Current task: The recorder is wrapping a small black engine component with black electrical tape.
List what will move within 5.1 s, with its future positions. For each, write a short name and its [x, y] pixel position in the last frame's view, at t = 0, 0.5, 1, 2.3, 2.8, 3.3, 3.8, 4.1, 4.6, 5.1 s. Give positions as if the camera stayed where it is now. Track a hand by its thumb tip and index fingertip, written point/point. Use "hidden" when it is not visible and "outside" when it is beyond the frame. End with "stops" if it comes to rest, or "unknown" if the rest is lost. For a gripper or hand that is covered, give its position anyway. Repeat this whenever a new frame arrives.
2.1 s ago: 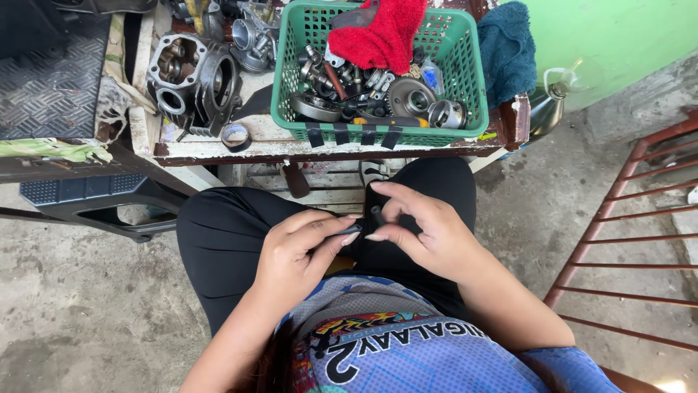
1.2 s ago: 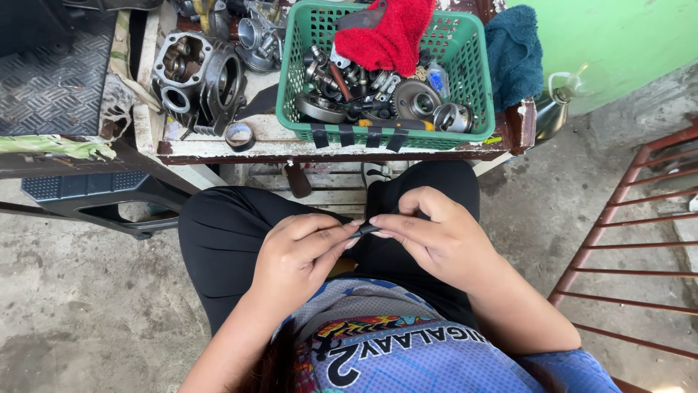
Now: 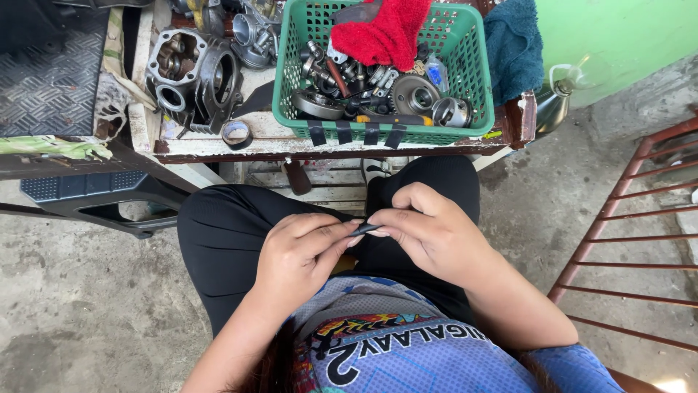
short black rubber tube: [356, 231] [353, 232] [353, 233] [351, 227] [350, 233] [350, 234] [351, 236] [352, 233] [352, 229] [355, 209]
short black rubber tube: [371, 227] [369, 229] [370, 229] [381, 209] [366, 228] [365, 230] [367, 234] [367, 227] [365, 227] [409, 183]
left hand: [351, 236]/[356, 225] [350, 233]/[353, 224] [351, 233]/[356, 222] [348, 235]/[352, 222] [349, 236]/[349, 226] [349, 236]/[349, 227] [351, 236]/[351, 227] [351, 234]/[352, 229] [350, 228]/[351, 221] [354, 214]/[357, 202]
right hand: [380, 224]/[371, 220] [371, 229]/[365, 225] [371, 227]/[368, 223] [376, 212]/[367, 204] [381, 221]/[363, 218] [378, 221]/[361, 221] [378, 224]/[361, 226] [375, 226]/[362, 220] [373, 228]/[364, 223] [407, 173]/[402, 163]

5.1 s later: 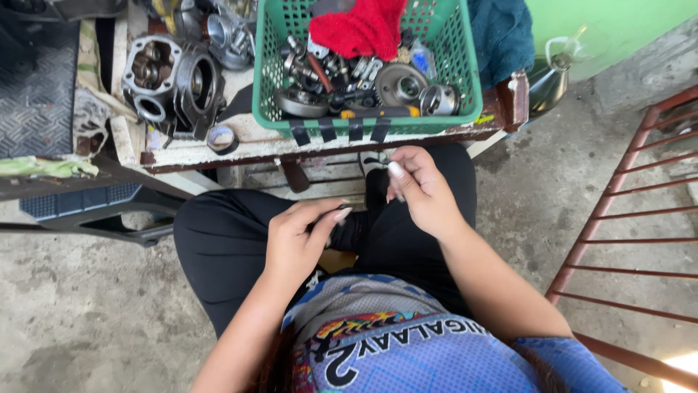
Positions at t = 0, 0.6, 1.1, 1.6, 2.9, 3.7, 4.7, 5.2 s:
short black rubber tube: [342, 207] [333, 202] [349, 216] [347, 221] [354, 216] [343, 208] [348, 216] [343, 230]
short black rubber tube: [395, 178] [439, 130] [404, 210] [395, 210] [393, 204] [418, 220] [394, 199] [392, 209]
strip of black electrical tape: [381, 130] [374, 176] [369, 212] [358, 212] [361, 210] [377, 233] [361, 203] [360, 204]
left hand: [342, 213]/[344, 200] [328, 211]/[329, 195] [341, 222]/[348, 209] [337, 230]/[342, 214] [342, 232]/[352, 224] [332, 218]/[338, 207] [337, 224]/[348, 214] [348, 243]/[353, 223]
right hand: [395, 167]/[390, 157] [417, 117]/[417, 122] [378, 226]/[382, 220] [369, 217]/[372, 218] [363, 217]/[369, 208] [383, 241]/[386, 231] [368, 219]/[370, 207] [361, 218]/[363, 200]

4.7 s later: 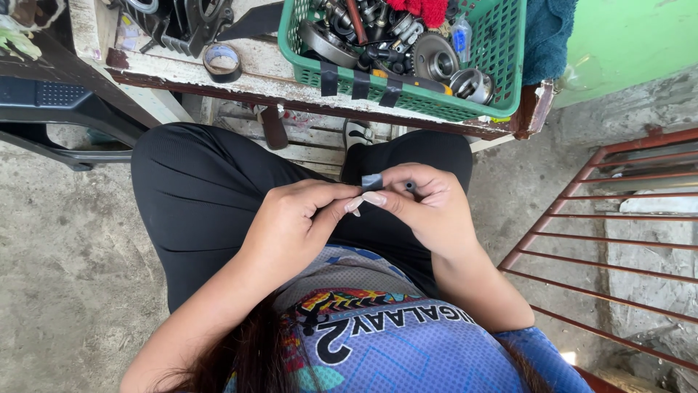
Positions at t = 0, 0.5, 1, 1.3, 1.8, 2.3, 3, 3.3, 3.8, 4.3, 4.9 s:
short black rubber tube: [361, 194] [350, 209] [354, 203] [357, 205] [368, 204] [369, 220] [364, 208] [365, 197] [365, 193] [374, 208] [376, 211]
short black rubber tube: [409, 187] [410, 197] [411, 205] [412, 200] [414, 197] [459, 180] [423, 216] [423, 207] [417, 207] [411, 206] [401, 205]
strip of black electrical tape: [372, 182] [375, 184] [372, 191] [373, 193] [375, 192] [379, 209] [372, 209] [372, 204] [374, 199] [379, 220] [384, 227]
left hand: [346, 200]/[361, 192] [352, 225]/[363, 203] [345, 209]/[358, 196] [358, 214]/[363, 199] [364, 211]/[365, 199] [357, 227]/[366, 230] [346, 208]/[361, 196] [345, 202]/[359, 198] [347, 200]/[359, 202] [351, 214]/[362, 218] [354, 219]/[368, 223]
right hand: [375, 202]/[380, 189] [371, 200]/[379, 179] [377, 196]/[377, 181] [386, 190]/[379, 181] [386, 185]/[377, 181] [434, 166]/[406, 156] [386, 216]/[380, 219] [387, 206]/[379, 212] [414, 196]/[387, 192] [427, 204]/[420, 198] [414, 202]/[409, 198]

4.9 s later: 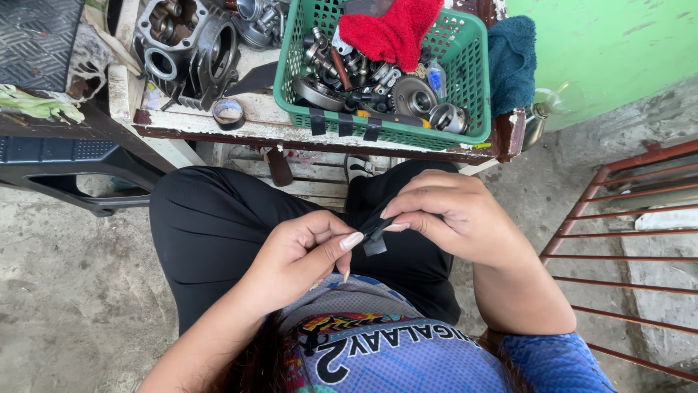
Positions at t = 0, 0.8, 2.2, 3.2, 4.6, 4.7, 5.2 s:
short black rubber tube: [384, 223] [407, 259] [383, 235] [382, 230] [376, 229] stops
left hand: [346, 240]/[359, 243] [347, 246]/[356, 248] [346, 243]/[360, 247] [351, 242]/[365, 241] [352, 234]/[355, 227] [351, 232]/[357, 228] [347, 231]/[357, 218]
right hand: [394, 219]/[390, 217] [414, 254]/[416, 244] [399, 235]/[398, 229] [397, 223]/[390, 225] [378, 232]/[376, 230] stops

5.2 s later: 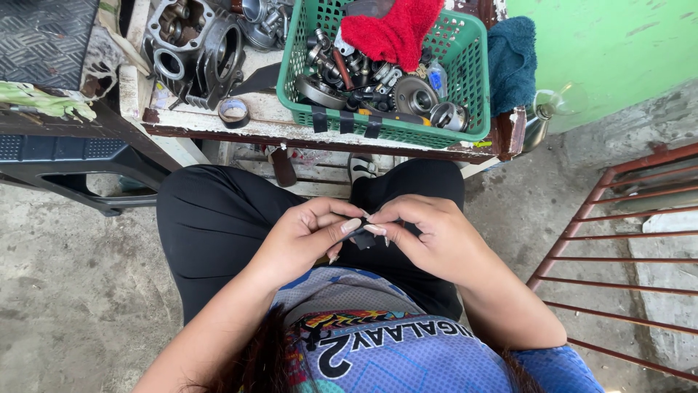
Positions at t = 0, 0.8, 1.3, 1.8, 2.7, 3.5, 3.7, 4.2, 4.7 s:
short black rubber tube: [354, 230] [355, 233] [354, 233] [354, 232] [343, 235] [355, 235] [354, 236] [345, 221] [345, 218]
strip of black electrical tape: [363, 239] [362, 247] [358, 240] [359, 241] [358, 242] [360, 238] [359, 236] [355, 223] [357, 217]
left hand: [348, 226]/[358, 214] [346, 240]/[359, 232] [340, 234]/[352, 229] [343, 232]/[353, 231] [347, 236]/[359, 218] [350, 232]/[358, 230] [348, 231]/[358, 230] [350, 228]/[351, 221] [348, 223]/[348, 213]
right hand: [378, 228]/[376, 228] [377, 232]/[376, 230] [375, 232]/[373, 228] [377, 233]/[373, 228] [375, 233]/[372, 232] [383, 234]/[376, 228] [381, 234]/[375, 231] [375, 231]/[370, 224] [372, 225]/[367, 212]

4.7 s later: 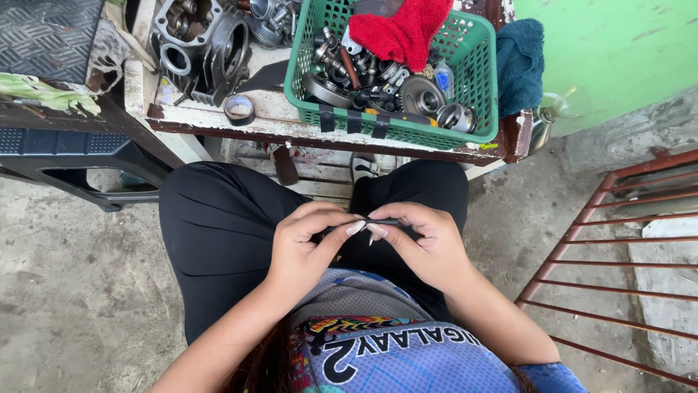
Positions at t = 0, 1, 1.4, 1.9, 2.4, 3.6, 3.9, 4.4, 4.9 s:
short black rubber tube: [385, 222] [368, 221] [366, 223] [375, 220] [370, 222] [376, 227] [370, 229] [365, 234] hidden
left hand: [356, 226]/[356, 216] [348, 217]/[346, 218] [345, 215]/[346, 217] [352, 222]/[350, 220] [352, 220]/[353, 220] [353, 229]/[353, 224] [354, 228]/[354, 222] [352, 230]/[346, 210] [360, 237]/[356, 229]
right hand: [380, 229]/[376, 216] [377, 223]/[371, 216] [378, 224]/[370, 222] [375, 226]/[367, 216] [374, 223]/[366, 220] [377, 233]/[370, 229] [377, 228]/[370, 227] [376, 230]/[370, 236] [381, 224]/[374, 230]

